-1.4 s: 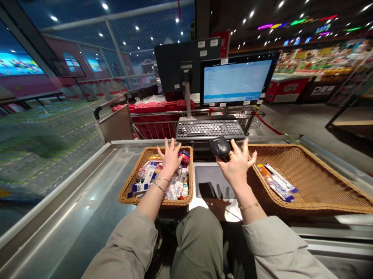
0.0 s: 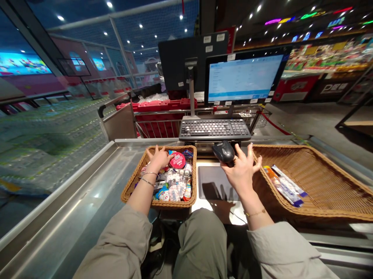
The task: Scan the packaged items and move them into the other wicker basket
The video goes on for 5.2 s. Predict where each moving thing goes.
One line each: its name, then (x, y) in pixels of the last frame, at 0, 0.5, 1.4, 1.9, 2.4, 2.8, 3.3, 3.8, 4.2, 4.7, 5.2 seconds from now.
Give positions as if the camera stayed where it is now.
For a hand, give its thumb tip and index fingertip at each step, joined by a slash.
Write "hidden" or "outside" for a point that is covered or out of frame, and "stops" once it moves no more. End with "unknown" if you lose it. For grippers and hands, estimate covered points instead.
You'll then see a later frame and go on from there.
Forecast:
black handheld barcode scanner: (224, 152) (224, 152) (225, 153) (225, 153) (223, 153) (223, 153) (224, 154) (224, 154) (226, 154) (229, 153) (233, 155)
round cup with red-pink lid: (177, 160) (185, 163) (185, 163) (185, 163) (185, 163) (183, 160) (170, 157) (171, 158) (173, 156) (198, 148) (215, 147)
left hand: (173, 154)/(170, 159) (188, 167)/(178, 153) (187, 171)/(180, 158) (188, 172)/(182, 158) (185, 163)/(178, 164) (180, 155)/(175, 160) (164, 154)/(162, 160) (180, 163)/(163, 156) (178, 161)/(166, 152) (200, 156)/(191, 139) (218, 157)/(210, 138)
right hand: (224, 160)/(226, 158) (223, 161)/(226, 158) (226, 162)/(227, 159) (226, 162)/(227, 159) (224, 162)/(226, 160) (224, 163)/(226, 160) (224, 162)/(225, 160) (224, 163)/(226, 161) (226, 162)/(228, 161) (230, 162)/(233, 159) (235, 164)/(236, 161)

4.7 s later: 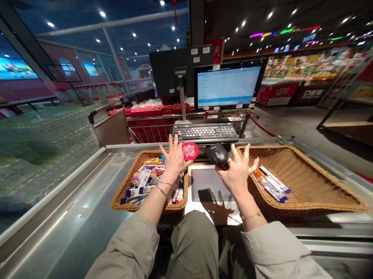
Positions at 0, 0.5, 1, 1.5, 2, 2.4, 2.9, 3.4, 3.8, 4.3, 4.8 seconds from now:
black handheld barcode scanner: (217, 155) (221, 157) (220, 158) (220, 159) (225, 158) (270, 152) (318, 160) (278, 144) (227, 142) (207, 152) (207, 153)
round cup with red-pink lid: (189, 151) (206, 150) (208, 150) (208, 148) (211, 147) (236, 149) (268, 158) (268, 173) stops
left hand: (191, 159)/(183, 143) (208, 160)/(200, 142) (210, 159)/(202, 141) (210, 157)/(203, 140) (213, 156)/(205, 137) (238, 160)/(231, 137) (263, 166)/(268, 146) (235, 159)/(232, 140) (197, 156)/(191, 143) (176, 157)/(182, 150) (179, 155)/(181, 158)
right hand: (219, 164)/(221, 161) (223, 165)/(224, 162) (223, 167)/(224, 163) (223, 167)/(223, 164) (228, 166)/(228, 160) (266, 160)/(269, 161) (309, 167)/(314, 166) (272, 152)/(276, 153) (226, 150)/(229, 149) (207, 158)/(209, 158) (208, 160)/(209, 159)

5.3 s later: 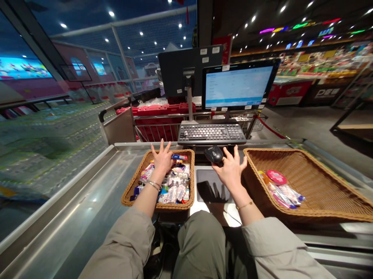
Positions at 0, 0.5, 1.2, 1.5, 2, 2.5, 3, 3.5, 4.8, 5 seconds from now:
black handheld barcode scanner: (214, 155) (215, 154) (211, 157) (211, 157) (210, 157) (211, 158) (210, 157) (226, 153) (340, 166) (338, 165)
blue and red candy stick pack: (179, 157) (189, 149) (196, 149) (196, 149) (196, 149) (197, 148) (197, 148) (207, 146) (284, 167) (279, 177)
left hand: (172, 159)/(174, 157) (180, 152)/(182, 150) (187, 152)/(189, 149) (187, 153)/(189, 149) (187, 153)/(189, 149) (187, 152)/(190, 149) (187, 152)/(190, 149) (197, 149)/(200, 146) (279, 167)/(284, 159) (278, 167)/(280, 159)
right hand: (215, 162)/(217, 162) (215, 161)/(217, 159) (213, 165)/(214, 163) (213, 165)/(214, 164) (213, 166)/(214, 164) (213, 166)/(214, 164) (214, 166)/(214, 163) (227, 162)/(228, 159) (330, 172)/(339, 167) (328, 173)/(334, 168)

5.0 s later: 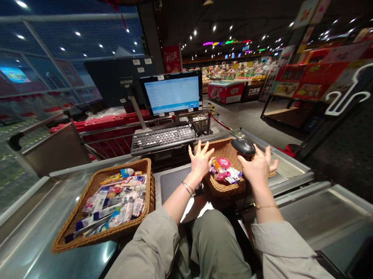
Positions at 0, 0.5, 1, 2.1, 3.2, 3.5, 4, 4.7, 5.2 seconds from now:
black handheld barcode scanner: (244, 147) (217, 144) (186, 149) (161, 159) (155, 165) (162, 164) (165, 165) stops
long white packet with blue ends: hidden hidden hidden (95, 204) (120, 171) (144, 161) (155, 158) (157, 156) (158, 155)
left hand: (214, 158)/(215, 151) (189, 159)/(188, 152) (152, 163)/(150, 156) (101, 209)/(91, 214) (113, 182)/(113, 177) (136, 170)/(138, 164) (146, 166)/(148, 159) (148, 165)/(150, 157) (149, 164)/(151, 156)
right hand: (239, 154)/(243, 150) (214, 151)/(218, 145) (183, 156)/(187, 152) (159, 167)/(164, 164) (155, 173)/(159, 169) (163, 172)/(165, 168) (167, 173)/(168, 169) stops

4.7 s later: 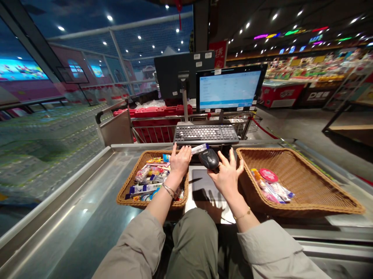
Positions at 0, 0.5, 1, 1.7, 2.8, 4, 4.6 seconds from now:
black handheld barcode scanner: (209, 159) (209, 160) (209, 160) (233, 154) (310, 164) (211, 152) (210, 155)
long white packet with blue ends: (199, 148) (201, 147) (201, 146) (215, 145) (262, 180) hidden hidden
left hand: (191, 154)/(193, 148) (192, 153)/(194, 147) (192, 152)/(194, 146) (206, 151)/(208, 144) (252, 170)/(259, 158) (164, 169)/(165, 160) (161, 164)/(162, 165)
right hand: (210, 168)/(211, 165) (210, 168)/(211, 165) (211, 169)/(211, 166) (232, 161)/(234, 160) (300, 170)/(313, 164) (209, 160)/(212, 159) (209, 162)/(212, 161)

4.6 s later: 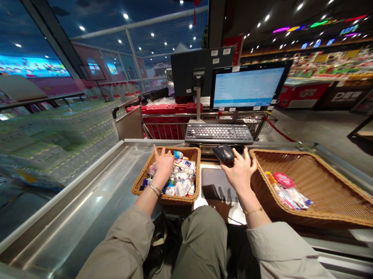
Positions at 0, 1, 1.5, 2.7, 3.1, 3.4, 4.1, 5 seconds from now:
black handheld barcode scanner: (224, 154) (226, 155) (226, 154) (217, 158) (216, 158) (216, 158) (216, 158) (238, 155)
pink candy tube: hidden (183, 164) (191, 163) (199, 149) (202, 148) (202, 148) (204, 147) (217, 146)
left hand: (173, 160)/(173, 161) (176, 164)/(177, 162) (191, 163)/(189, 161) (194, 151)/(196, 147) (195, 150)/(198, 146) (195, 150)/(198, 145) (199, 149)/(200, 145) (211, 148)/(212, 144)
right hand: (222, 160)/(225, 159) (224, 161)/(227, 160) (225, 161)/(227, 160) (218, 166)/(219, 164) (218, 167)/(219, 164) (218, 166)/(219, 165) (219, 167)/(219, 164) (239, 163)/(240, 160)

